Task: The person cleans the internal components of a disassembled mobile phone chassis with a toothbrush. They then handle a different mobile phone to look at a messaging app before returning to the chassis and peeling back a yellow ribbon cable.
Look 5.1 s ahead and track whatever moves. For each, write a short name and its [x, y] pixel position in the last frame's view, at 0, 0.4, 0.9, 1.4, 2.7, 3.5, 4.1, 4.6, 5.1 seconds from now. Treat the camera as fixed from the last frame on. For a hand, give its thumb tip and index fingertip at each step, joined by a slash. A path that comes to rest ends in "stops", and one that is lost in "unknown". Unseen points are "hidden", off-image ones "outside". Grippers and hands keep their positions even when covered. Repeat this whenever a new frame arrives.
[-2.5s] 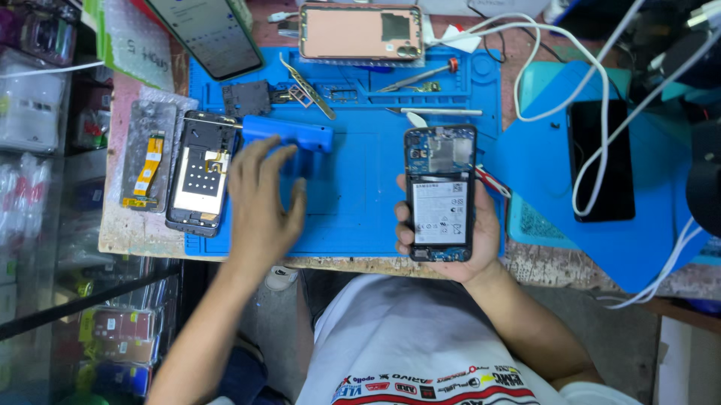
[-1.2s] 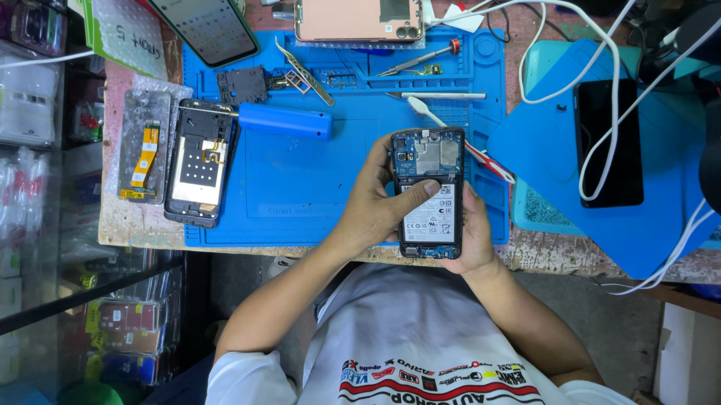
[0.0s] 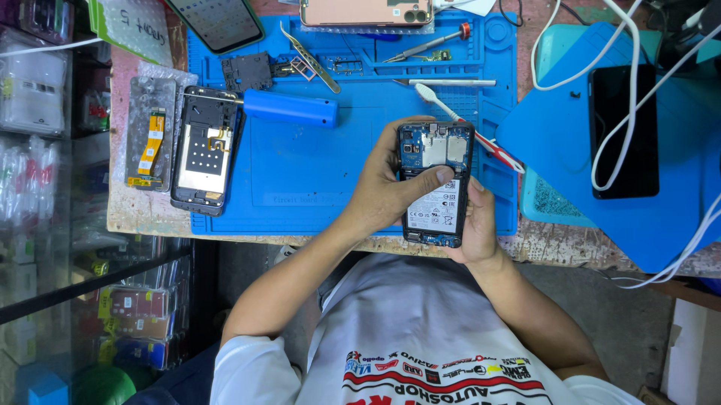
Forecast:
black phone chassis with battery and circuit board: [435, 185] [413, 183] [417, 191] [420, 191] [420, 191] [420, 191] [428, 189] [418, 188] [415, 189]
left hand: [448, 174]/[432, 125] [429, 171]/[413, 137] [428, 194]/[413, 125] [429, 190]/[410, 122] [429, 193]/[414, 124] [428, 189]/[414, 126] [438, 179]/[418, 135] [430, 178]/[409, 135] [427, 184]/[410, 134]
right hand: [476, 181]/[430, 169] [450, 176]/[442, 165] [450, 180]/[443, 176] [444, 190]/[440, 176] [448, 189]/[444, 180] [447, 187]/[443, 179] [449, 179]/[445, 175] [445, 180]/[438, 172] [442, 184]/[438, 175]

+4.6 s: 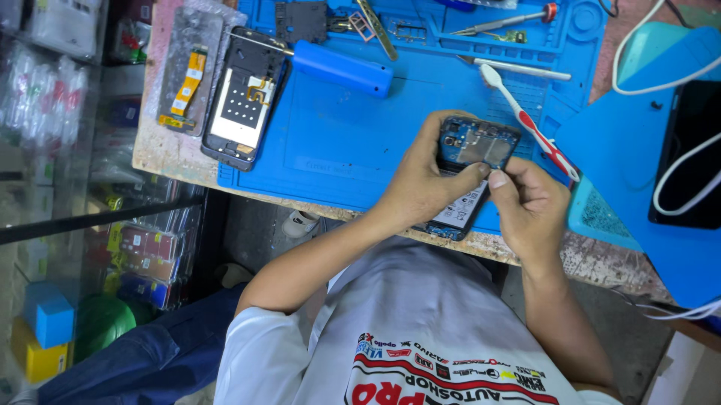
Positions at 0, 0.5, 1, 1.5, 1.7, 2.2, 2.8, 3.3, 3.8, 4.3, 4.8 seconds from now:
black phone chassis with battery and circuit board: [467, 178] [464, 178] [465, 179] [465, 179] [465, 179] [483, 175] [486, 147] [432, 155] [386, 123] stops
left hand: [486, 170]/[473, 119] [481, 176]/[474, 118] [481, 174]/[476, 115] [484, 173]/[475, 118] [485, 173]/[479, 119] [495, 172]/[479, 117] [471, 218]/[459, 147] [392, 171]/[430, 164] [336, 138]/[402, 127] [330, 131]/[401, 119] [333, 133]/[399, 118]
right hand: [496, 174]/[491, 164] [493, 178]/[489, 168] [490, 184]/[489, 169] [488, 182]/[486, 167] [488, 182]/[487, 166] [507, 176]/[502, 175] [523, 171]/[519, 177] [474, 191]/[477, 170] [435, 205]/[436, 184] [428, 200]/[429, 185] [428, 199]/[428, 185]

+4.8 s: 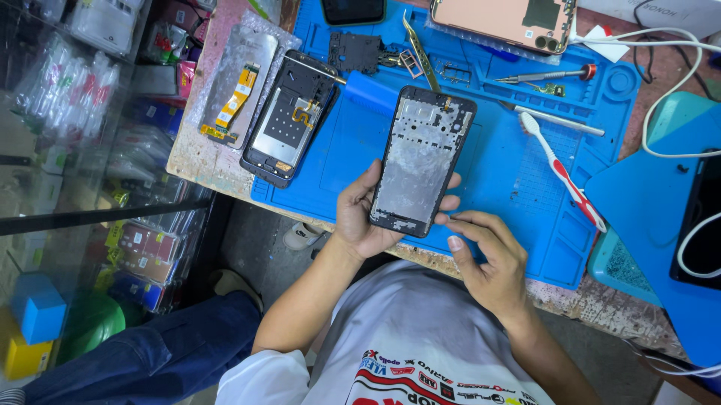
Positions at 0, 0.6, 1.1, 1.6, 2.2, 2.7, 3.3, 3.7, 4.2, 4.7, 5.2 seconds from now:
black phone chassis with battery and circuit board: [422, 161] [474, 246] [479, 243] [448, 242] [344, 195] [292, 187] [339, 185] [342, 178] [339, 185] [334, 182] [341, 173]
red and white toothbrush: [561, 172] [561, 172] [561, 172] [561, 172] [561, 172] [561, 172] [611, 205] [548, 260] [536, 212] [549, 225] [482, 320]
left hand: [371, 160]/[434, 155] [435, 227]/[480, 239] [460, 211]/[505, 225] [423, 214]/[474, 215] [302, 176]/[360, 151] [247, 191]/[309, 159] [302, 172]/[351, 150] [303, 170]/[352, 152] [302, 173]/[353, 150] [295, 174]/[346, 151] [302, 168]/[349, 149]
right hand: [452, 235]/[454, 222] [534, 228]/[532, 205] [535, 221]/[539, 196] [522, 233]/[543, 193] [485, 206]/[490, 184] [515, 170]/[515, 151] [619, 227]/[626, 216] [546, 293]/[545, 281] [520, 248]/[512, 227] [558, 243]/[555, 221] [505, 334]/[502, 312]

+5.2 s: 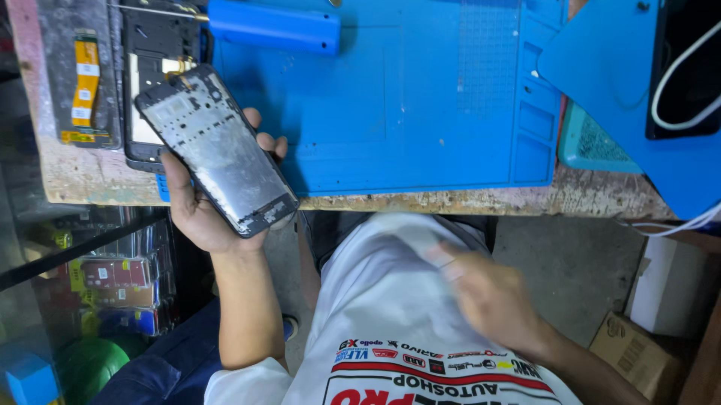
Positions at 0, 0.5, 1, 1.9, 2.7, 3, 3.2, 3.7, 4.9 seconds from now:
black phone chassis with battery and circuit board: [216, 151] [194, 174] [142, 214] [197, 199] [271, 124] [281, 124] [296, 105] [312, 123] [234, 138]
red and white toothbrush: [445, 254] [484, 190] [334, 251] [401, 56] stops
blue rotary tool with thin metal rod: [273, 26] [273, 26] [273, 26] [222, 31] [438, 254] [480, 245] [471, 246] [482, 221] [427, 33]
left hand: [158, 162]/[214, 117] [132, 188]/[188, 131] [73, 229]/[134, 158] [138, 198]/[194, 149] [218, 129]/[284, 79] [231, 131]/[297, 81] [246, 111]/[314, 64] [259, 115]/[326, 74] [171, 145]/[236, 90]
right hand: [470, 262]/[463, 240] [492, 209]/[487, 200] [375, 258]/[347, 243] [228, 63]/outside [428, 272]/[443, 222] [473, 257]/[483, 202] [465, 254]/[473, 213] [495, 199]/[480, 164] [408, 61]/outside

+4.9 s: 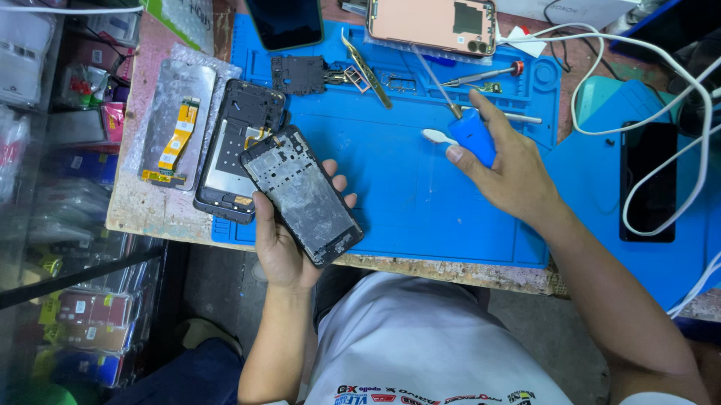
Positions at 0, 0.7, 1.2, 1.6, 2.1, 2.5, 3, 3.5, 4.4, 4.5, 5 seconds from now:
black phone chassis with battery and circuit board: [301, 196] [298, 197] [300, 197] [302, 199] [314, 191] [330, 199] [340, 206] [333, 208] [348, 212] [349, 212] [356, 220]
blue rotary tool with thin metal rod: [479, 142] [459, 201] [455, 202] [455, 202] [473, 162] [523, 236] [490, 240] [500, 231] [477, 211] [474, 212] [486, 206]
left hand: [251, 196]/[307, 157] [246, 200]/[302, 159] [248, 196]/[304, 158] [250, 198]/[308, 162] [265, 189]/[323, 155] [276, 184]/[344, 163] [287, 188]/[353, 160] [280, 181]/[346, 162] [304, 177]/[365, 162] [305, 176]/[365, 164] [315, 179]/[380, 173]
right hand: [453, 156]/[475, 99] [444, 197]/[454, 183] [447, 160]/[462, 160] [353, 69]/[357, 66] [457, 171]/[472, 126] [525, 215]/[504, 186] [475, 232]/[479, 193] [484, 234]/[488, 190] [462, 227]/[452, 170] [463, 228]/[454, 172] [477, 215]/[465, 164]

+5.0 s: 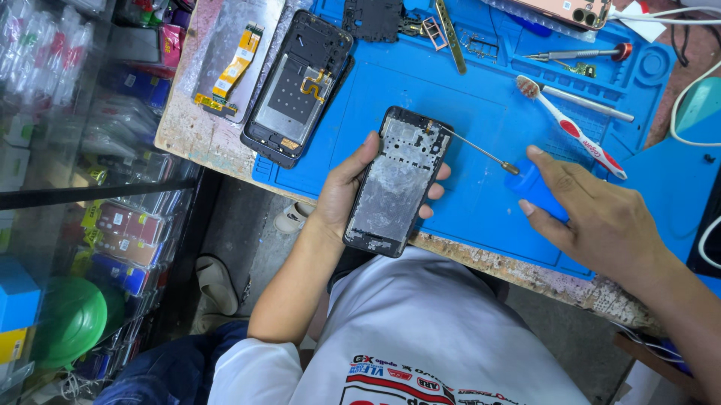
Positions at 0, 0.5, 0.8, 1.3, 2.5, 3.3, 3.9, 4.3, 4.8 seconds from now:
black phone chassis with battery and circuit board: [399, 182] [399, 180] [398, 179] [398, 179] [401, 175] [391, 166] [385, 163] stops
blue rotary tool with thin metal rod: [544, 197] [546, 195] [549, 196] [550, 200] [541, 209] [482, 188] [497, 244] [504, 257] [515, 246]
left hand: [367, 130]/[436, 139] [370, 129]/[437, 139] [368, 129]/[436, 139] [369, 129]/[435, 137] [375, 130]/[431, 136] [347, 144]/[402, 116] [338, 143]/[396, 113] [334, 138]/[392, 110] [333, 136]/[396, 114]
right hand: [527, 207]/[532, 149] [530, 208]/[536, 149] [533, 210]/[541, 151] [533, 212]/[540, 152] [524, 221]/[535, 161] [463, 202]/[481, 144] [479, 251]/[493, 199] [487, 268]/[498, 214] [496, 256]/[511, 203]

